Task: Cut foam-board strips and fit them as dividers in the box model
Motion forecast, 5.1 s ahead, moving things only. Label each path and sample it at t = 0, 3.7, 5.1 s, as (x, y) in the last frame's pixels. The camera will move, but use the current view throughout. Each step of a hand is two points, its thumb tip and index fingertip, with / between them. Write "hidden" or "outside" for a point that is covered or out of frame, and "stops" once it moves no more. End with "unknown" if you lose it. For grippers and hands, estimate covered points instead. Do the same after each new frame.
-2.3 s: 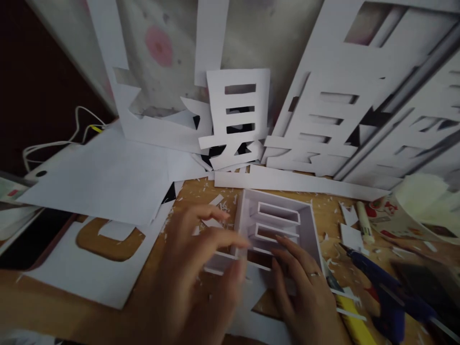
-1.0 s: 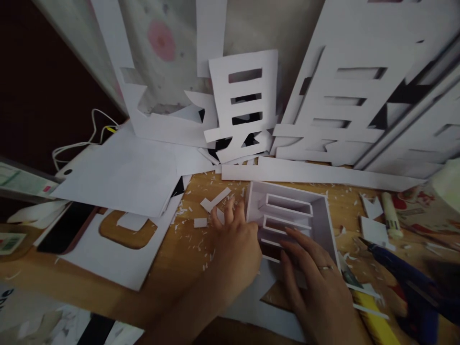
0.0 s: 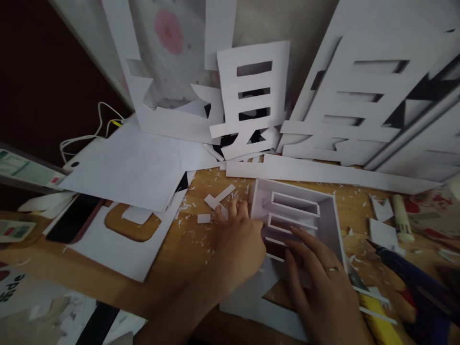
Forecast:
white foam-board box model with dividers: (293, 227) hidden (330, 280)

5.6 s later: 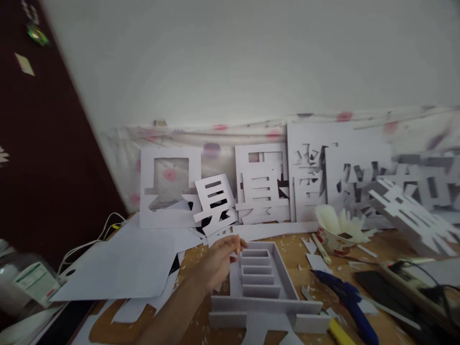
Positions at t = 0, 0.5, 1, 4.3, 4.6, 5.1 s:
white foam-board box model with dividers: (259, 274) (259, 274) (257, 269) (246, 262) (249, 263) (255, 270)
left hand: (242, 236)/(233, 254) (220, 229)/(209, 252) (219, 252)/(219, 254) (229, 280)/(230, 289) (231, 273)/(232, 285) (239, 278)/(241, 285)

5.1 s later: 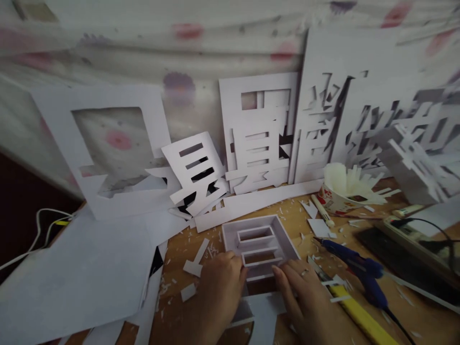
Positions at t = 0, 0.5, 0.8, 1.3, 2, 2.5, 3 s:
left hand: (241, 268)/(242, 274) (235, 259)/(237, 273) (241, 270)/(242, 269) (243, 255)/(244, 265) (235, 262)/(243, 275) (243, 257)/(243, 268) (201, 246)/(203, 260)
right hand: (274, 269)/(277, 287) (278, 273)/(278, 287) (276, 272)/(275, 284) (277, 273)/(278, 288) (280, 276)/(279, 289) stops

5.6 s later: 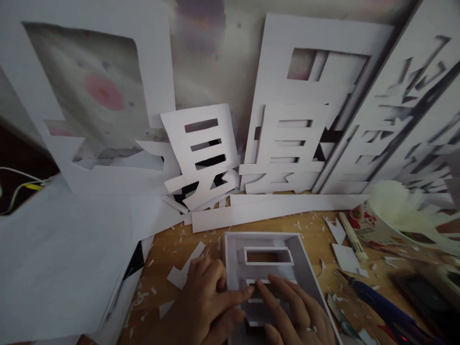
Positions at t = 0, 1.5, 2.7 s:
left hand: (244, 313)/(256, 287) (240, 309)/(253, 300) (215, 270)/(214, 298)
right hand: (265, 321)/(259, 284) (271, 308)/(259, 283) (270, 309)/(262, 283)

